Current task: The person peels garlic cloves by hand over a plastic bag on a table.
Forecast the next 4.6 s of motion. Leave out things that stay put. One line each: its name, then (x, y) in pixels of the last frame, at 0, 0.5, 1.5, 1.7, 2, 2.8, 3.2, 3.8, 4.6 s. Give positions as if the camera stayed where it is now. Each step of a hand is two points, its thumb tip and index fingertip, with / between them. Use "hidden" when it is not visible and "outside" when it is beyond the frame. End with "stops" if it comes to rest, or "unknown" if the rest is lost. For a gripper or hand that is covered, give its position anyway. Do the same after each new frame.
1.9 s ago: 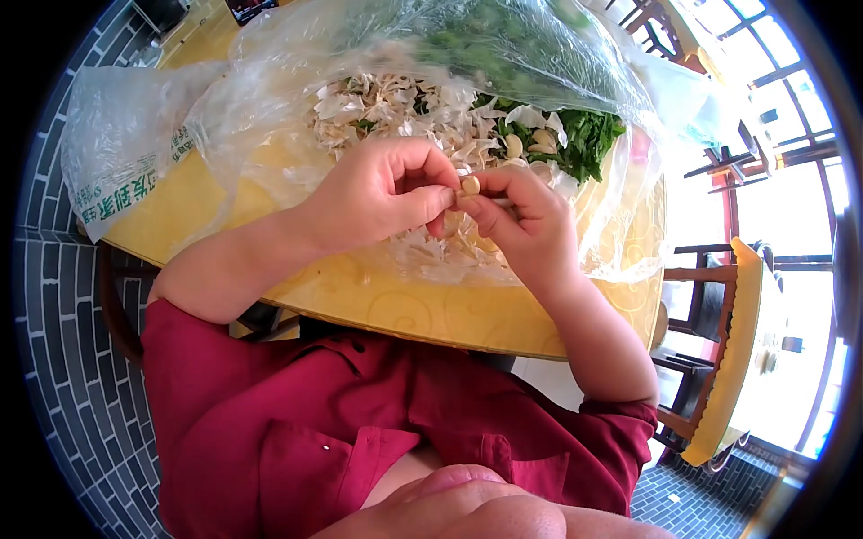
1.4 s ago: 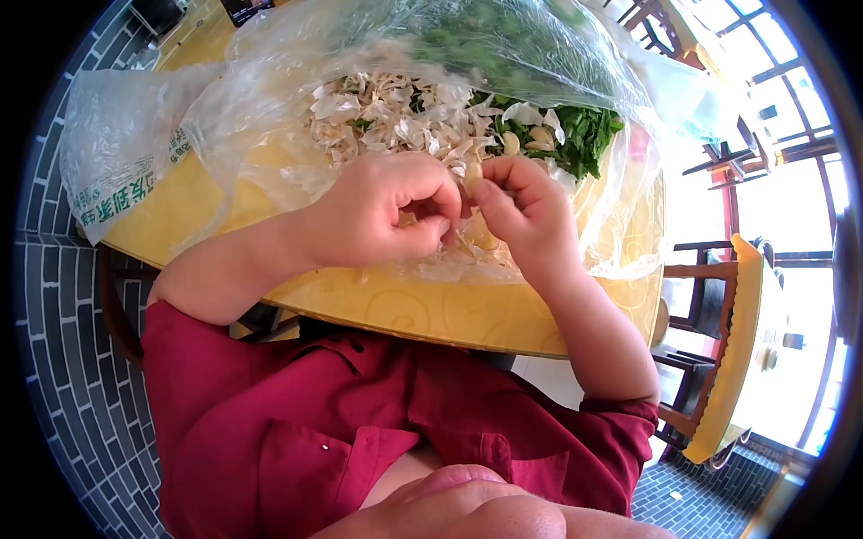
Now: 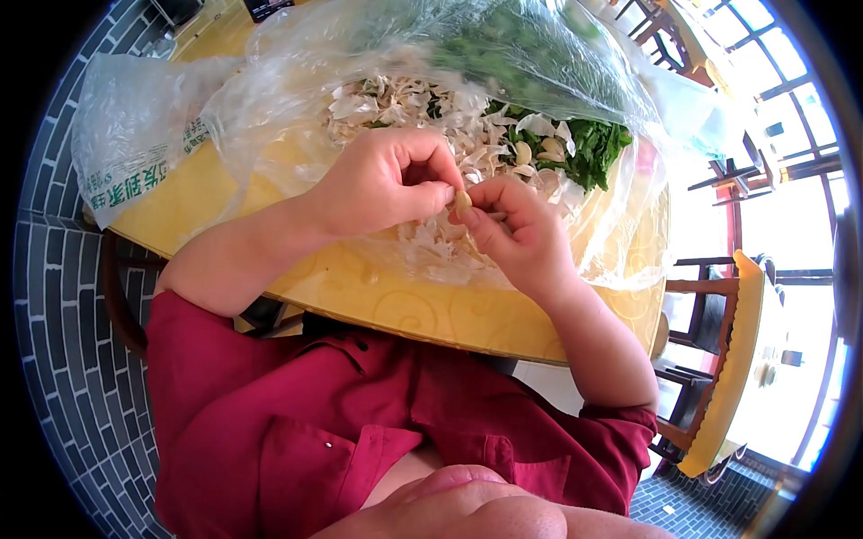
pale garlic clove: (462, 201) (496, 179) (473, 190) (474, 192) (471, 197) (474, 204) (472, 207) (476, 206) (465, 199)
left hand: (443, 194)/(450, 188) (440, 179)/(443, 178) (453, 193)/(460, 183) (454, 190)/(461, 182) (454, 193)/(461, 188) (460, 205)/(466, 195) (462, 206)/(465, 198) (455, 205)/(468, 198) (448, 195)/(453, 189)
right hand: (461, 216)/(464, 202) (500, 187)/(486, 182) (476, 203)/(460, 204) (477, 204)/(466, 200) (464, 212)/(470, 202) (465, 213)/(479, 204) (470, 216)/(480, 204) (468, 214)/(482, 199) (469, 209)/(464, 205)

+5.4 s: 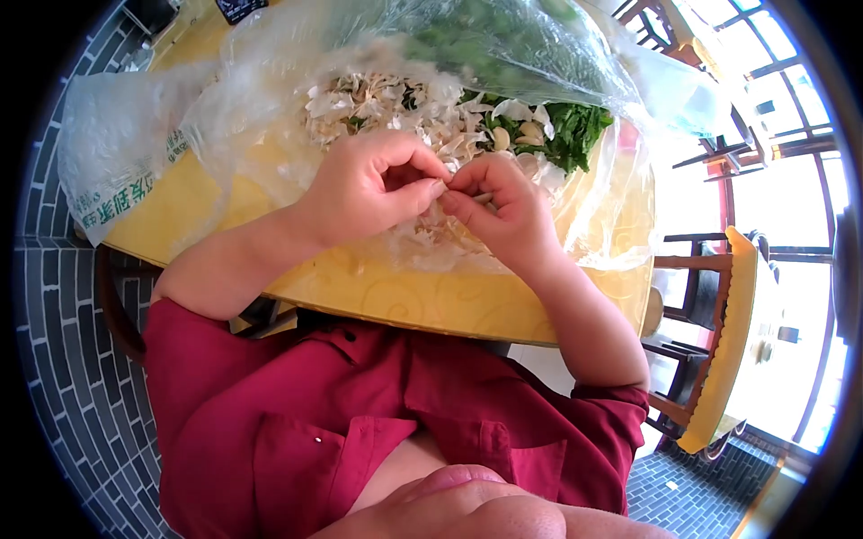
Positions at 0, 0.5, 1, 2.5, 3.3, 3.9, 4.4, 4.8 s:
pale garlic clove: (446, 186) (450, 187) (455, 188) (455, 189) (444, 190) (441, 193) (469, 183) (473, 177)
left hand: (429, 185)/(439, 177) (441, 187)/(453, 178) (443, 181)/(452, 179) (432, 188)/(434, 177) (426, 189)/(436, 187) (419, 192)/(422, 187) (409, 186)/(412, 183) (407, 162)/(408, 157)
right hand: (446, 199)/(454, 185) (448, 204)/(455, 183) (448, 206)/(463, 190) (466, 200)/(465, 183) (464, 204)/(459, 188) (457, 202)/(459, 185) (466, 192)/(470, 170) (468, 191)/(470, 167)

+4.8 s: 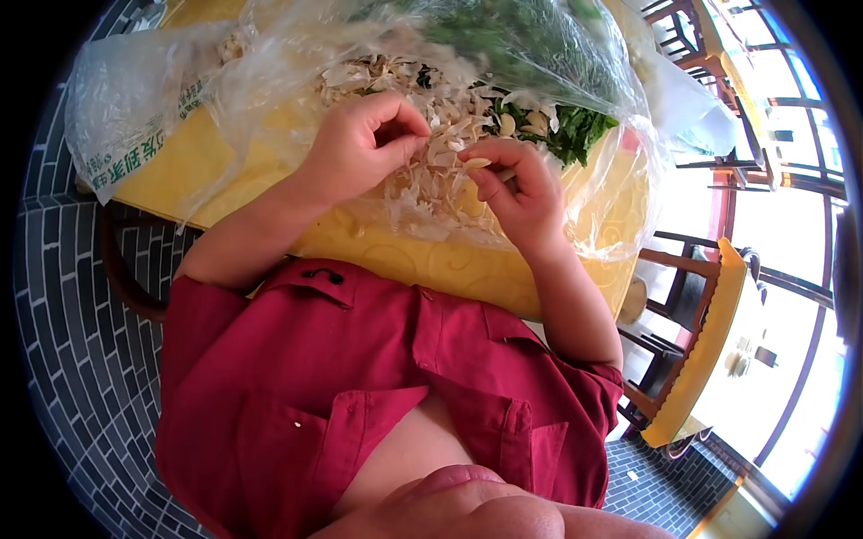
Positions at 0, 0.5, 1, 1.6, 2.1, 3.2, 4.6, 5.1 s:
pale garlic clove: (476, 163) (450, 184) (444, 185) (445, 185) (443, 185) (442, 186) (448, 185) (448, 188)
left hand: (416, 141)/(418, 136) (437, 182)/(433, 173) (431, 187)/(433, 175) (431, 184)/(432, 172) (425, 186)/(431, 173) (424, 183)/(430, 172) (430, 185)/(437, 170) (437, 191)/(437, 178)
right hand: (469, 174)/(474, 154) (458, 187)/(455, 171) (458, 195)/(451, 178) stops

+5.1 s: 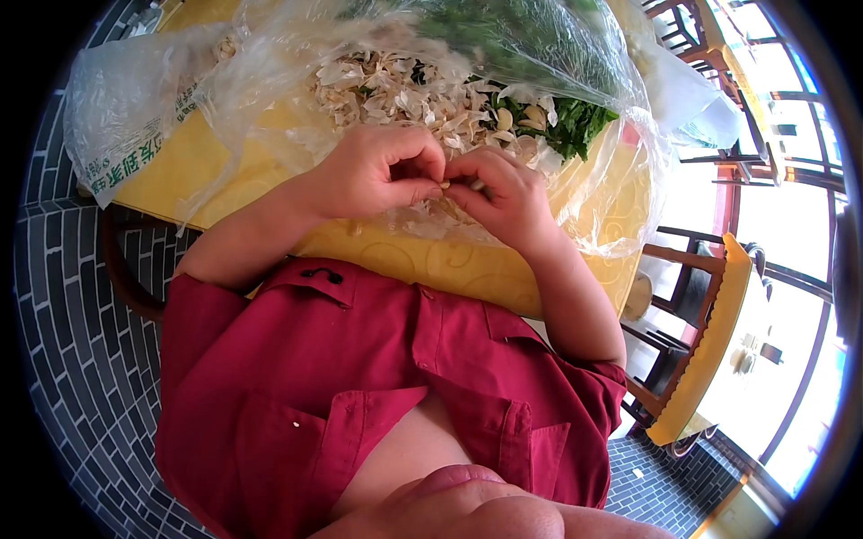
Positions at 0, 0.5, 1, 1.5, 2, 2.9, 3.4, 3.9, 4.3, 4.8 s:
pale garlic clove: (444, 185) (454, 174) (452, 169) (444, 181) (445, 180) (445, 165) (439, 177) (448, 175) (452, 175) (454, 178)
left hand: (432, 187)/(431, 174) (432, 185)/(434, 165) (436, 188)/(437, 162) (433, 198)/(430, 178) (437, 196)/(431, 182) (422, 165)/(428, 160) (415, 159)/(421, 156) (431, 174)/(442, 164) (429, 172)/(433, 170) (419, 146)/(426, 143)
right hand: (450, 190)/(450, 173) (453, 186)/(454, 169) (460, 165)/(454, 171) (448, 181)/(446, 195) (456, 178)/(448, 196) (457, 164)/(451, 179) (449, 178)/(451, 195) (449, 178)/(445, 186) (443, 185)/(442, 180) (457, 185)/(455, 173)

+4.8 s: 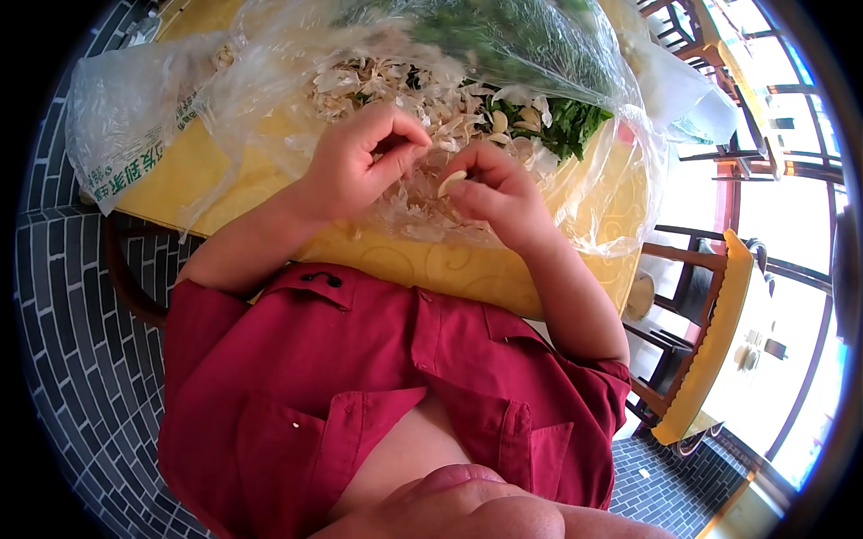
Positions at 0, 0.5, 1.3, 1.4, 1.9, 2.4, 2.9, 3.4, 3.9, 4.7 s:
pale garlic clove: (450, 181) (476, 160) (465, 170) (470, 175) (719, 137) hidden hidden hidden hidden hidden
left hand: (415, 150)/(421, 147) (430, 184)/(430, 166) (428, 184)/(432, 169) (424, 179)/(430, 164) (412, 227)/(419, 222) (390, 222)/(396, 217) (399, 171)/(403, 162) (389, 176)/(386, 162) (361, 206)/(367, 195) (337, 187)/(341, 175)
right hand: (453, 187)/(451, 176) (484, 160)/(474, 156) (472, 175)/(473, 166) (475, 175)/(479, 169) (715, 138)/(721, 136) (656, 77)/(651, 73) (682, 109)/(686, 93) (397, 285)/(372, 252) (381, 256)/(378, 248) (346, 242)/(351, 237)

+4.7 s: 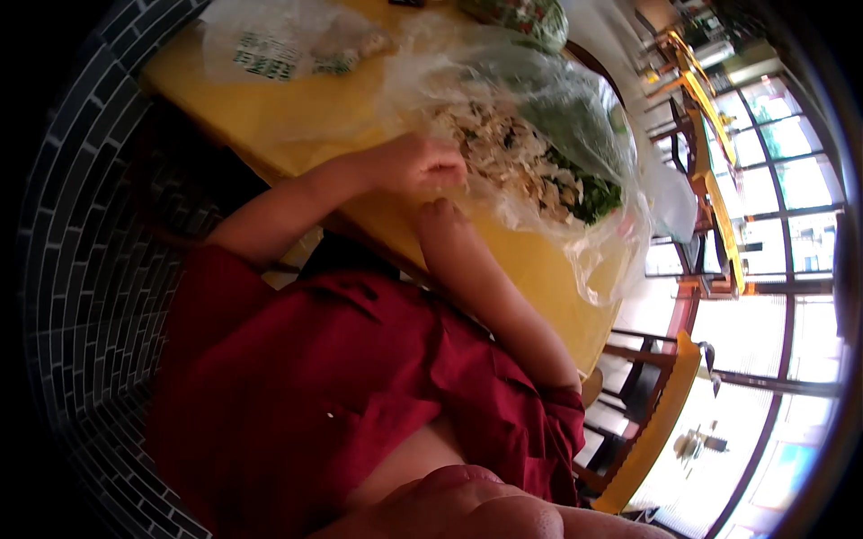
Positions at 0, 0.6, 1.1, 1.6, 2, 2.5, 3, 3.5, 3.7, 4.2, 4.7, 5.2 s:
small plastic bag with green print: (290, 38) (303, 26) (318, 33) (321, 40) (310, 36) stops
unpeeled garlic piece: hidden hidden hidden hidden hidden outside (517, 155) (531, 179) (526, 183) (525, 187) (524, 185) (543, 175)
left hand: (455, 182)/(455, 177) (266, 10)/outside (372, 83)/(383, 62) (316, 30)/(316, 24) (314, 40)/(310, 38) (292, 0)/outside (516, 141)/(513, 146) (542, 165)/(533, 170) (539, 170)/(529, 172) (533, 170)/(527, 176) (535, 166)/(526, 175) (526, 154)/(520, 162)
right hand: (427, 230)/(432, 228) (550, 175)/(548, 167) (548, 192)/(534, 180) (546, 194)/(533, 184) (545, 196)/(532, 185) (538, 194)/(529, 186) (526, 189)/(529, 179) (520, 186)/(515, 198) (515, 188)/(516, 198) (511, 193)/(512, 192) (515, 193)/(513, 191) (538, 180)/(535, 165)

